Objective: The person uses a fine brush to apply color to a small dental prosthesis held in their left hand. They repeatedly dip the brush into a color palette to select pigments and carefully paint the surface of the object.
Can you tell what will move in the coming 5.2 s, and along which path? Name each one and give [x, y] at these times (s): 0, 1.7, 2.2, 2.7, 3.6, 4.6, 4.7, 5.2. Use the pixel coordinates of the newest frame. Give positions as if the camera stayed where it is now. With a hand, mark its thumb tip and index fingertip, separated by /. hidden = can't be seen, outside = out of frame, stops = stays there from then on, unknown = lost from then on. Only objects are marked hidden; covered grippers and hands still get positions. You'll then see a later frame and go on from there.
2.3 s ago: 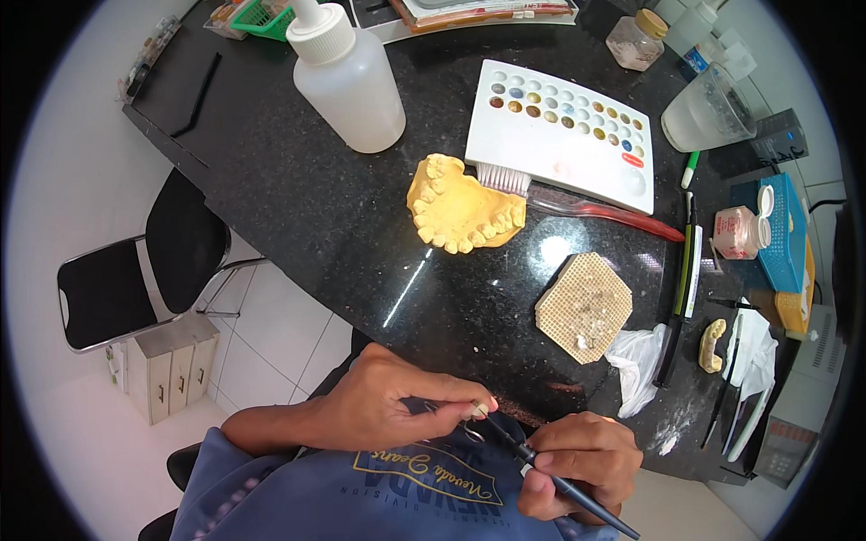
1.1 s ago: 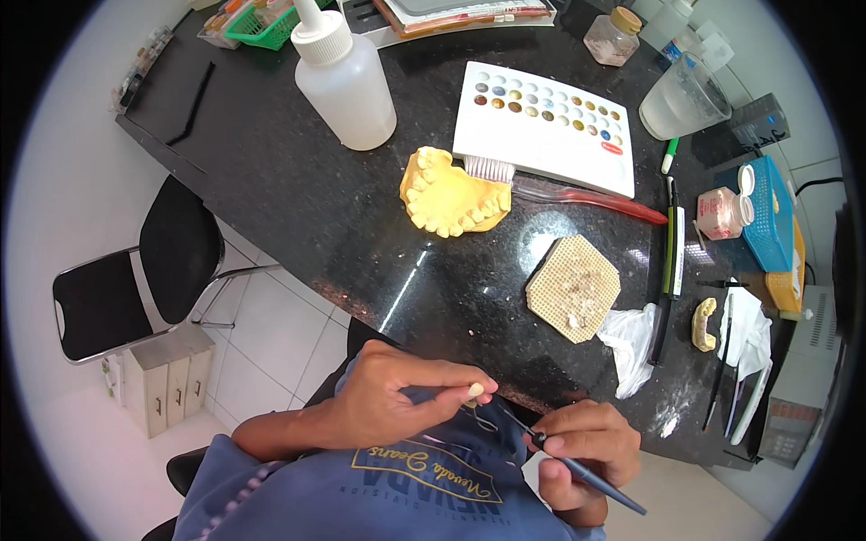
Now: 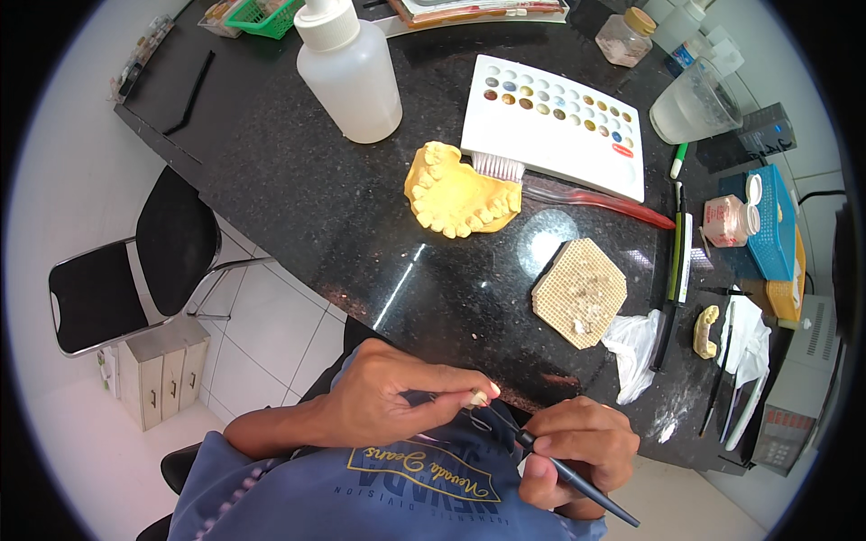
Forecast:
fine brush with dark blue handle: [562, 469] [558, 473] [557, 473] [559, 472] [557, 474] [559, 474] [559, 474] [585, 460]
right hand: [515, 448]/[536, 439] [510, 454]/[533, 442] [508, 454]/[531, 442] [508, 455]/[531, 442] [508, 453]/[528, 439] [508, 451]/[533, 437] [508, 451]/[533, 437] [550, 456]/[567, 433]

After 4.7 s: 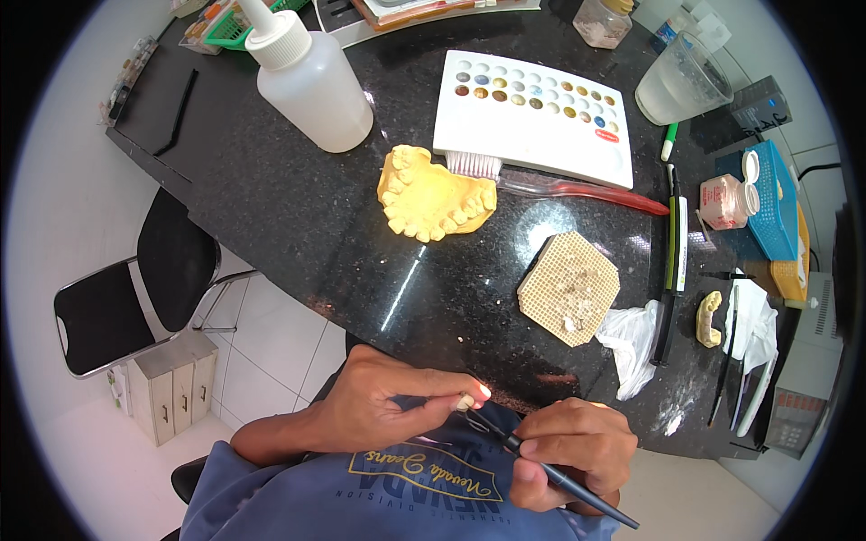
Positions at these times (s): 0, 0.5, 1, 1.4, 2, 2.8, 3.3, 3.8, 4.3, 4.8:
fine brush with dark blue handle: [555, 476] [580, 463] [762, 298] [719, 181] [708, 173] [756, 204] [590, 465] [542, 474] stops
small dental crown on metal tweezers: [465, 403] [463, 396] [441, 409] [436, 427] [436, 432] [442, 424] [450, 393] stops
left hand: [458, 403]/[480, 383] [460, 395]/[478, 383] [444, 406]/[465, 396] [430, 417]/[451, 406] [436, 425]/[451, 411] [438, 416]/[455, 403] [440, 395]/[461, 380] stops
right hand: [502, 453]/[525, 439] [544, 458]/[560, 435] [731, 259]/[736, 241] [654, 141]/[662, 146] [646, 138]/[654, 143] [700, 163]/[706, 164] [544, 472]/[588, 440] [485, 453]/[510, 438] [473, 458]/[504, 437] [477, 457]/[509, 438]

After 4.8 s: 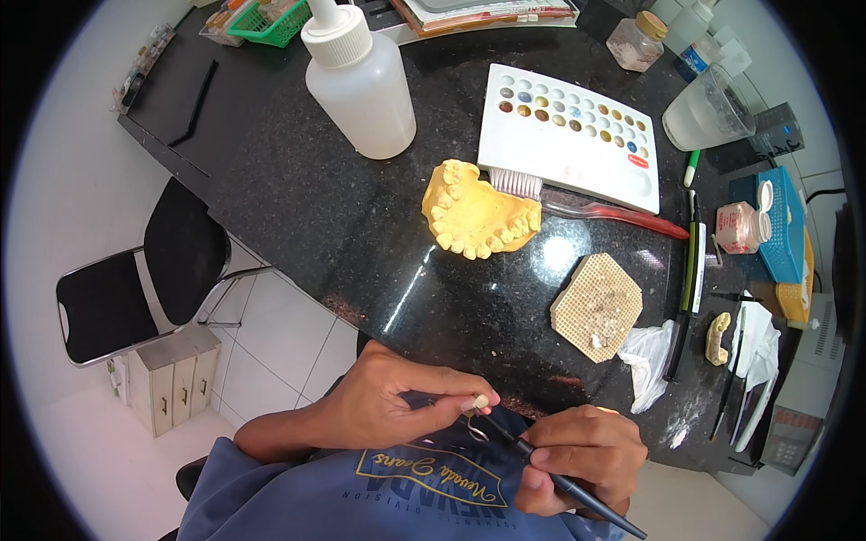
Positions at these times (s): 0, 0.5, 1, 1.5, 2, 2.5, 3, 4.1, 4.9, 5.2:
fine brush with dark blue handle: [563, 483] [562, 482] [562, 482] [565, 480] [539, 502] [585, 480] [574, 478] stops
right hand: [503, 467]/[536, 449] [514, 462]/[539, 449] [503, 463]/[534, 445] [519, 460]/[549, 450] [482, 480]/[497, 470] [532, 465]/[555, 452] [513, 463]/[541, 446] stops

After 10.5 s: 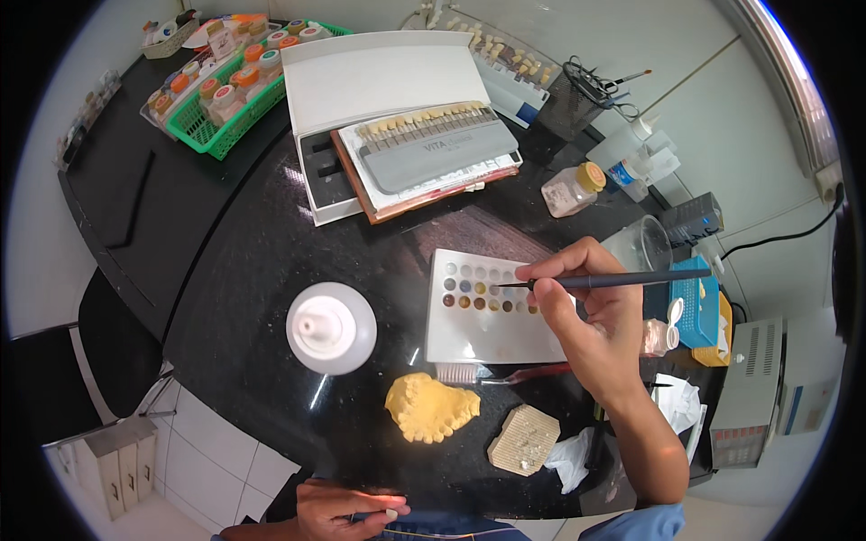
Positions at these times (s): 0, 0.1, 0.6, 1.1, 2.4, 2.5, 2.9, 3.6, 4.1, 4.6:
fine brush with dark blue handle: [601, 280] [588, 264] [571, 264] [569, 267] [557, 227] [556, 227] [555, 228] [580, 231] [702, 492] [590, 522]
small dental crown on metal tweezers: [390, 515] [393, 517] [396, 522] hidden hidden hidden hidden hidden [455, 529] [482, 517]
left hand: [391, 510]/[397, 498] [395, 510]/[396, 502] [398, 515]/[397, 506] [397, 517]/[397, 506] [400, 520]/[400, 508] [401, 521]/[400, 509] [398, 522]/[399, 506] [397, 519]/[400, 506] [443, 531]/[452, 517] [463, 528]/[478, 506]
right hand: [541, 289]/[542, 284] [523, 276]/[526, 272] [508, 279]/[512, 275] [508, 280]/[511, 278] [504, 268]/[509, 265] [504, 269]/[509, 266] [504, 271]/[510, 268] [523, 268]/[525, 268] [690, 512]/[693, 475] [564, 524]/[570, 510]

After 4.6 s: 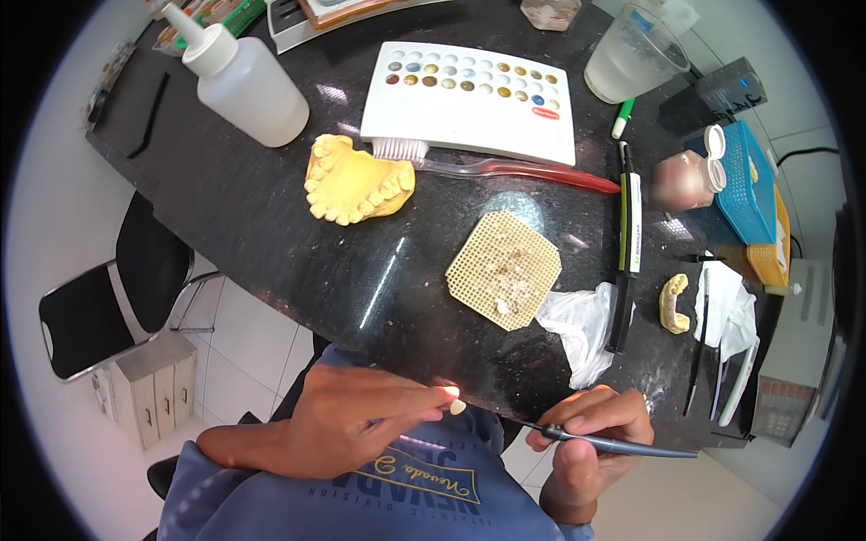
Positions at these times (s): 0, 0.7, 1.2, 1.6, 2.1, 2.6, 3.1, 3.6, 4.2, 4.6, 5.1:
fine brush with dark blue handle: [604, 444] [591, 427] [591, 430] [591, 430] [591, 431] [592, 431] [593, 432] [595, 431] [606, 432] [594, 428] [553, 482]
small dental crown on metal tweezers: [456, 406] [470, 414] [464, 418] [465, 417] [465, 417] [464, 416] [463, 416] [463, 416] [458, 411] [423, 397] [429, 398]
left hand: [430, 418]/[449, 386] [437, 418]/[458, 393] [435, 420]/[458, 393] [437, 420]/[460, 392] [435, 420]/[458, 394] [434, 421]/[456, 395] [435, 421]/[456, 396] [436, 419]/[456, 395] [433, 413]/[450, 394] [425, 398]/[431, 389] [428, 394]/[432, 384]
right hand: [564, 439]/[578, 417] [547, 418]/[559, 404] [533, 422]/[546, 410] [533, 422]/[546, 410] [532, 423]/[546, 412] [535, 423]/[548, 411] [537, 423]/[549, 410] [539, 425]/[552, 413] [558, 425]/[568, 408] [553, 414]/[569, 399] [510, 468]/[532, 452]

